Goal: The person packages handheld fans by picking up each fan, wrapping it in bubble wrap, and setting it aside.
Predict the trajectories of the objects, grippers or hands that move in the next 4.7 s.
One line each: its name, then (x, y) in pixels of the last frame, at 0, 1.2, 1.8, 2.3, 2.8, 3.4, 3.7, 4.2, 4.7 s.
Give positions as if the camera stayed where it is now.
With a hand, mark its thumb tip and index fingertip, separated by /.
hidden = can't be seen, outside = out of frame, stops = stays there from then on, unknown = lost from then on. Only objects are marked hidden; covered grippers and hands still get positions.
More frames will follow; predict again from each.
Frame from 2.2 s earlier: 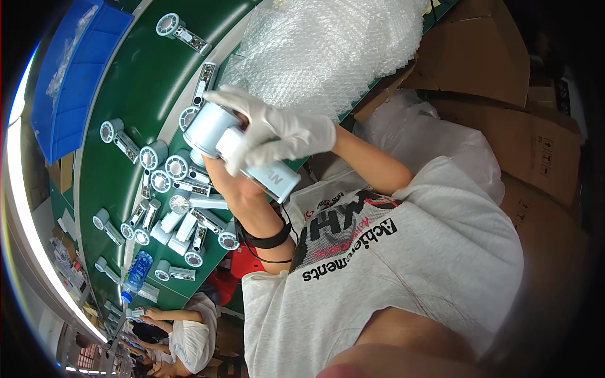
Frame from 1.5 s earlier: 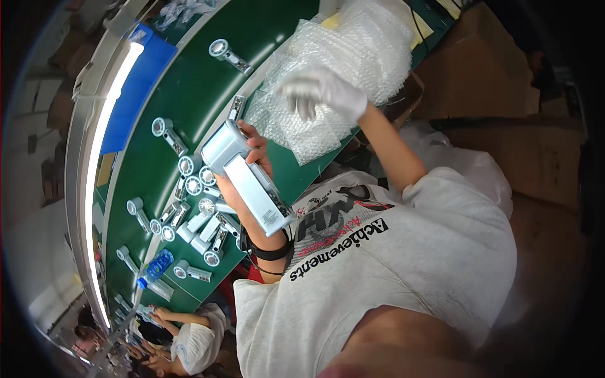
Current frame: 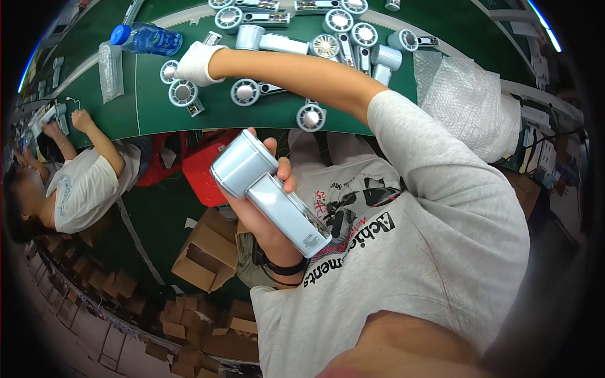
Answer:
light blue handheld fan: (268, 191) (268, 140) (258, 154) (267, 120) (349, 68) (462, 101) (472, 135) (441, 144) (430, 122)
light blue handheld fan: (189, 78) (211, 62) stops
light blue handheld fan: hidden (288, 10) (336, 55) stops
light blue handheld fan: outside outside outside (271, 8) (264, 19) stops
clear bubble wrap bag: hidden hidden hidden hidden hidden (465, 87) (460, 94) (447, 93) (455, 100)
left hand: (214, 172)/(250, 131) (233, 110)/(278, 101) (221, 129)/(261, 116) (240, 88)/(277, 79) (325, 42)/(324, 35) (405, 124)/(406, 112) (405, 112)/(413, 106) (405, 119)/(408, 117) (421, 117)/(419, 117)
right hand: (200, 76)/(188, 73) (316, 11)/(299, 4) outside (255, 27)/(277, 11) (349, 97)/(361, 70) (473, 103)/(458, 95) (480, 145)/(460, 134) (436, 169)/(431, 145) (425, 137)/(431, 119)

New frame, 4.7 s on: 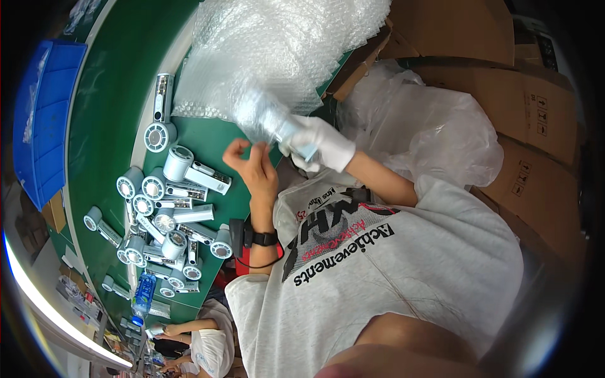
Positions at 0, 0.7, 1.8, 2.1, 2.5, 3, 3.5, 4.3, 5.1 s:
light blue handheld fan: (276, 123) (121, 55) (121, 55) hidden hidden hidden hidden hidden hidden
light blue handheld fan: (161, 118) (147, 117) (233, 167) (217, 158) (226, 151) (232, 186) (199, 166) (249, 102) (187, 105)
clear bubble wrap bag: (241, 99) (117, 53) (117, 53) hidden hidden hidden hidden hidden hidden
clear bubble wrap bag: hidden hidden hidden hidden hidden hidden (261, 103) (211, 122) (167, 96)
left hand: (260, 144)/(260, 145) (159, 126)/(131, 124) (221, 170)/(218, 148) (245, 153)/(187, 152) (253, 159)/(203, 151) (203, 183)/(210, 160) (168, 175)/(169, 150) (241, 137)/(235, 129) (205, 143)/(204, 138)
right hand: (292, 139)/(276, 112) (144, 115)/(138, 101) (184, 143)/(159, 133) (191, 149)/(176, 136) (199, 137)/(189, 127) (221, 188)/(204, 186) (242, 190)/(210, 163) (280, 120)/(260, 127) (204, 119)/(187, 107)

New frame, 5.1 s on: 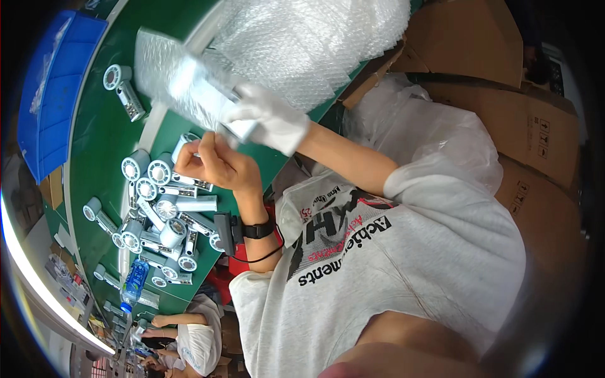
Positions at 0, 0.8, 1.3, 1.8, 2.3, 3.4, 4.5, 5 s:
light blue handheld fan: (210, 94) (155, 28) (155, 28) (155, 28) (155, 28) (155, 28) (155, 28) hidden
light blue handheld fan: (123, 90) (126, 94) (247, 177) (262, 176) (245, 172) (217, 330) (180, 328) (187, 314)
clear bubble wrap bag: (187, 83) (156, 28) (156, 28) (156, 28) (156, 28) (156, 28) (156, 28) hidden
left hand: (221, 135)/(221, 130) (157, 168)/(154, 154) (230, 160)/(261, 151) (260, 173)/(252, 152) (274, 173)/(219, 152) (235, 320)/(215, 314) (194, 319)/(173, 309) (214, 291)/(182, 279)
right hand: (226, 110)/(208, 96) (153, 115)/(157, 97) (219, 156)/(213, 143) (235, 151)/(222, 135) (224, 159)/(212, 146) (125, 299)/(116, 299) (131, 310)/(124, 310) (201, 302)/(169, 299)

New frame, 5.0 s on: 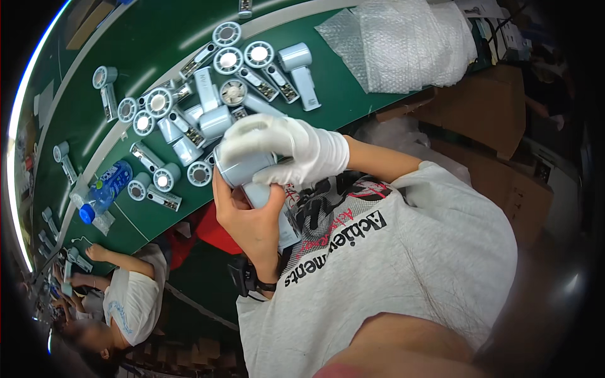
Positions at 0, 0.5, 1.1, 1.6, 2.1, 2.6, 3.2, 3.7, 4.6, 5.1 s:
light blue handheld fan: (255, 180) (395, 102) (306, 160) (264, 164) (299, 148) (356, 117) (393, 105) (392, 65) (410, 91) (381, 69)
light blue handheld fan: (246, 8) (246, 8) (195, 9) (203, 70) stops
clear bubble wrap bag: hidden hidden hidden hidden hidden hidden hidden (398, 61) (351, 48) (365, 45)
left hand: (274, 183)/(229, 157) (362, 136)/(318, 102) (318, 172)/(267, 162) (285, 174)/(231, 159) (294, 161)/(261, 135) (309, 147)/(280, 107) (307, 82)/(330, 73) (341, 41)/(326, 29) (351, 72)/(349, 73) (368, 77)/(366, 75)
right hand: (260, 184)/(229, 153) (363, 128)/(357, 91) (211, 25)/(206, 10) (247, 140)/(220, 130) (285, 169)/(268, 127) (318, 163)/(315, 60) (355, 110)/(364, 67) (357, 111)/(359, 78) (400, 105)/(382, 92) (373, 98)/(369, 81)

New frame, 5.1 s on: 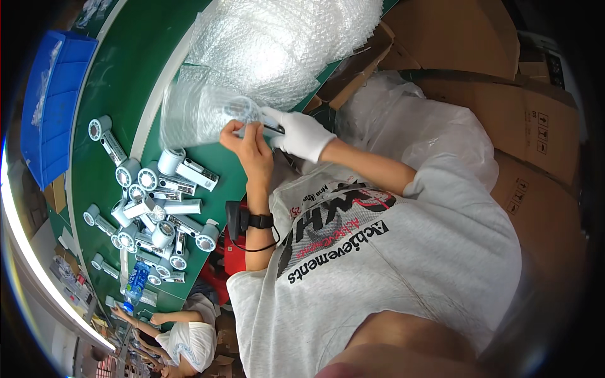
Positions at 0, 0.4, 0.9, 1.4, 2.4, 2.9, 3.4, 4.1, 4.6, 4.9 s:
light blue handheld fan: (251, 115) (138, 54) outside stops
light blue handheld fan: (107, 138) (107, 138) (134, 107) (210, 134) (213, 151) (226, 168) (192, 131) (239, 63) (240, 99) (260, 116)
clear bubble wrap bag: (206, 115) (136, 48) outside stops
clear bubble wrap bag: hidden hidden hidden hidden hidden hidden (271, 105) (217, 107) (213, 116) (200, 109)
left hand: (250, 127)/(248, 125) (150, 103)/(137, 103) (140, 104)/(126, 100) (205, 140)/(193, 131) (221, 174)/(168, 168) (169, 179)/(188, 148) (156, 175)/(162, 143) (271, 129)/(255, 104) (207, 126)/(205, 124) (232, 121)/(231, 118)
right hand: (279, 135)/(268, 116) (154, 70)/(148, 62) (131, 105)/(129, 84) (163, 141)/(147, 129) (162, 182)/(147, 140) (184, 203)/(141, 161) (229, 201)/(206, 153) (296, 107)/(260, 113) (297, 160)/(286, 168) (270, 156)/(272, 139)

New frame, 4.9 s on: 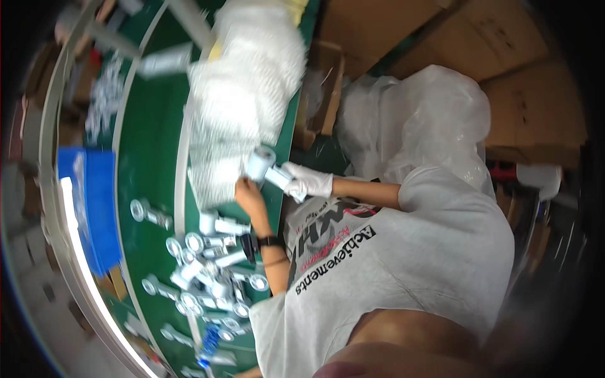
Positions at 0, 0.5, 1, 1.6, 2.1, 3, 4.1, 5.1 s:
light blue handheld fan: (272, 172) (254, 176) (141, 152) hidden hidden hidden hidden hidden
light blue handheld fan: (149, 215) (149, 215) (149, 215) (228, 219) (247, 224) (251, 221) (251, 226) (234, 200)
clear bubble wrap bag: (217, 181) (213, 166) (134, 156) hidden hidden hidden hidden hidden
left hand: (248, 182)/(246, 180) (250, 187)/(250, 187) (225, 228)/(200, 231) (221, 232)/(225, 215) (237, 229)/(258, 211) (242, 225)/(245, 213) (228, 235)/(232, 209) (227, 191)/(225, 168)
right hand: (283, 193)/(280, 180) (264, 183)/(255, 169) (152, 172)/(149, 163) (231, 208)/(226, 196) (227, 223)/(217, 220) (217, 214)/(202, 210) (235, 225)/(200, 217) (239, 202)/(239, 216)

